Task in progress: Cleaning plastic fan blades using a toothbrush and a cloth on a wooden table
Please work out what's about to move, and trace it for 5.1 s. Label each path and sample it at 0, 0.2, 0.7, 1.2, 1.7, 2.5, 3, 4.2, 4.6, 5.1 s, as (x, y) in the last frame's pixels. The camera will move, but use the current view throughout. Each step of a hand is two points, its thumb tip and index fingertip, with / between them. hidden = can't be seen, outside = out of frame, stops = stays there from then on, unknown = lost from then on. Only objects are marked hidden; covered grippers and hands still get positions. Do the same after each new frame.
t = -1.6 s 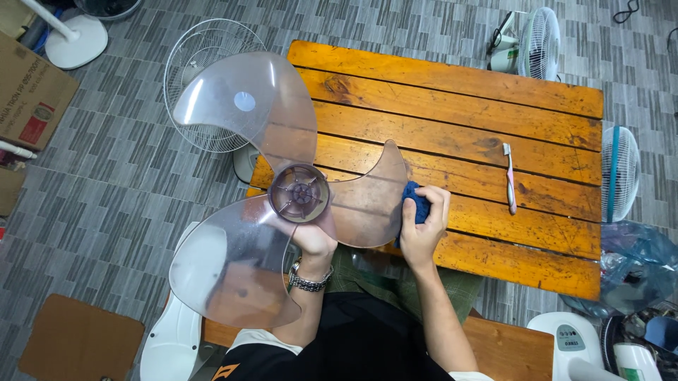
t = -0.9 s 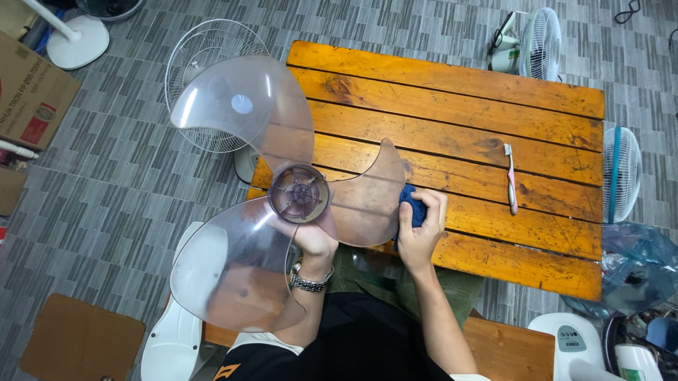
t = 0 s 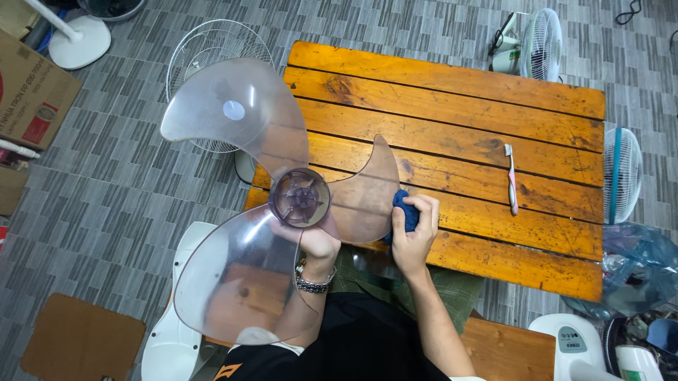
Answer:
translucent three-blade fan propeller: (301, 198) (301, 198) (302, 200) (306, 201) (313, 199) (337, 192) (348, 188) (369, 201) (366, 198) (361, 193)
dark blue cloth: (405, 213) (402, 213) (399, 215) (394, 216) (392, 215) (386, 217) (383, 217) (405, 208) (399, 215) (395, 224)
left hand: (261, 215)/(275, 182) (262, 216)/(274, 182) (264, 219)/(273, 188) (272, 222)/(275, 195) (283, 203)/(295, 181) (317, 212)/(311, 176) (341, 199)/(364, 173) (358, 229)/(361, 183) (366, 221)/(357, 168) (380, 217)/(343, 171)
right hand: (398, 205)/(405, 202) (396, 205)/(402, 202) (392, 207)/(399, 204) (387, 209)/(393, 206) (385, 210)/(390, 205) (378, 211)/(381, 203) (373, 212)/(375, 204) (394, 202)/(409, 196) (385, 211)/(402, 204) (380, 219)/(398, 211)

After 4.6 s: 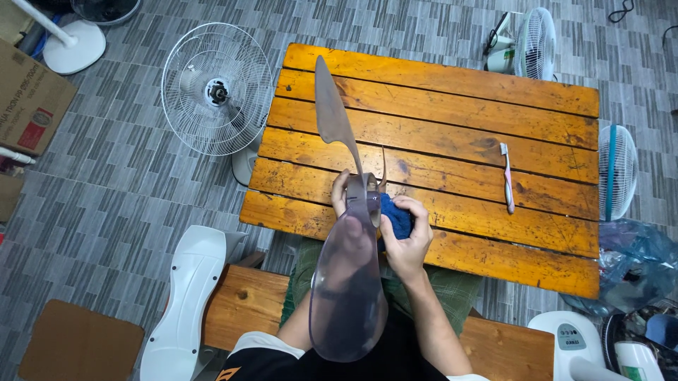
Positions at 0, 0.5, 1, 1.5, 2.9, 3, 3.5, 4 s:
translucent three-blade fan propeller: (362, 200) (358, 195) (359, 194) (372, 208) (384, 228) (376, 229) (345, 207) (340, 202)
dark blue cloth: (396, 217) (392, 225) (395, 228) (414, 211) (468, 220) (474, 226) (464, 221) (461, 225)
left hand: (363, 224)/(353, 171) (377, 219)/(340, 173) (342, 217)/(351, 185) (355, 222)/(348, 183) (350, 213)/(375, 189) (342, 208)/(365, 190) (316, 202)/(343, 185) (315, 196)/(341, 181)
right hand: (383, 213)/(399, 205) (377, 221)/(395, 213) (379, 226)/(397, 215) (406, 202)/(425, 194) (494, 196)/(499, 192) (498, 196)/(500, 190) (503, 208)/(455, 186) (464, 204)/(468, 196)

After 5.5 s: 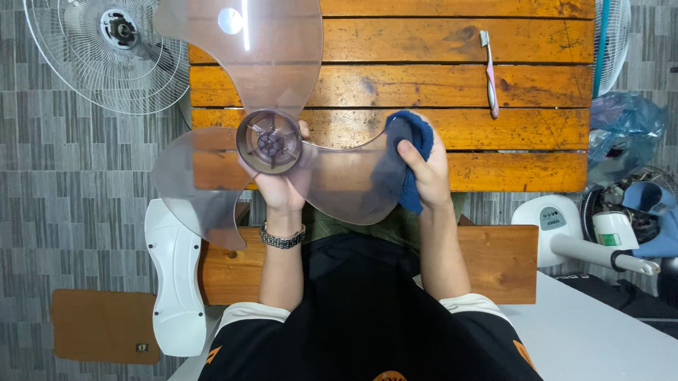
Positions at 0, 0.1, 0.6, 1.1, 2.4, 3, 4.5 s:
translucent three-blade fan propeller: (269, 142) (267, 143) (268, 142) (262, 145) (245, 134) (226, 133) (201, 134)
dark blue cloth: (406, 157) (402, 161) (406, 157) (398, 165) (374, 138) (397, 165) (417, 161)
left hand: (234, 150)/(281, 123) (234, 149)/(280, 123) (233, 148)/(280, 123) (233, 149)/(274, 122) (213, 143)/(250, 111) (193, 145)/(229, 110) (175, 152)/(206, 115)
right hand: (403, 134)/(405, 119) (401, 139)/(398, 127) (399, 144)/(404, 122) (401, 145)/(388, 135) (367, 130)/(369, 111) (398, 133)/(393, 150) (441, 126)/(413, 147)

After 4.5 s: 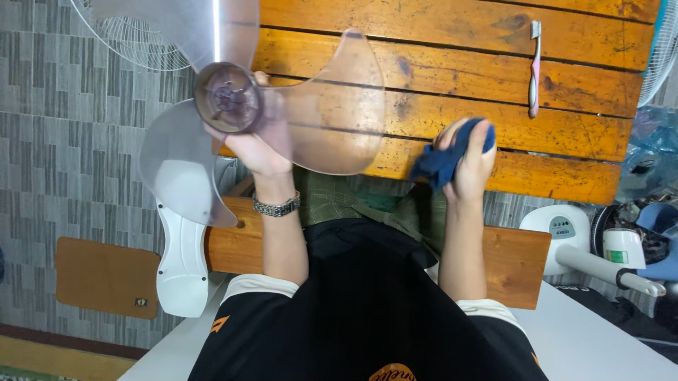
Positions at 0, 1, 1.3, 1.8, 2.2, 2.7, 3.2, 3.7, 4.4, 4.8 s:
translucent three-blade fan propeller: (228, 98) (282, 90) (255, 82) (241, 87) (242, 87) (222, 98) (238, 92) (220, 95) (243, 99) (247, 102)
dark blue cloth: (451, 155) (365, 139) (389, 174) (374, 190) (374, 178) (428, 156) (368, 162) (384, 161) (373, 169) (368, 177)
left hand: (200, 115)/(235, 79) (250, 98)/(295, 73) (231, 90)/(269, 67) (217, 95)/(253, 69) (217, 99)/(253, 72) (199, 113)/(226, 89) (209, 111)/(239, 84) (184, 118)/(217, 88) (204, 115)/(225, 85) (212, 116)/(233, 85)
right hand: (483, 121)/(449, 139) (370, 118)/(357, 110) (385, 150)/(374, 137) (382, 161)/(365, 158) (374, 159)/(362, 157) (462, 124)/(438, 125) (401, 132)/(377, 117) (396, 136)/(397, 125) (383, 137)/(371, 145) (361, 150)/(368, 151)

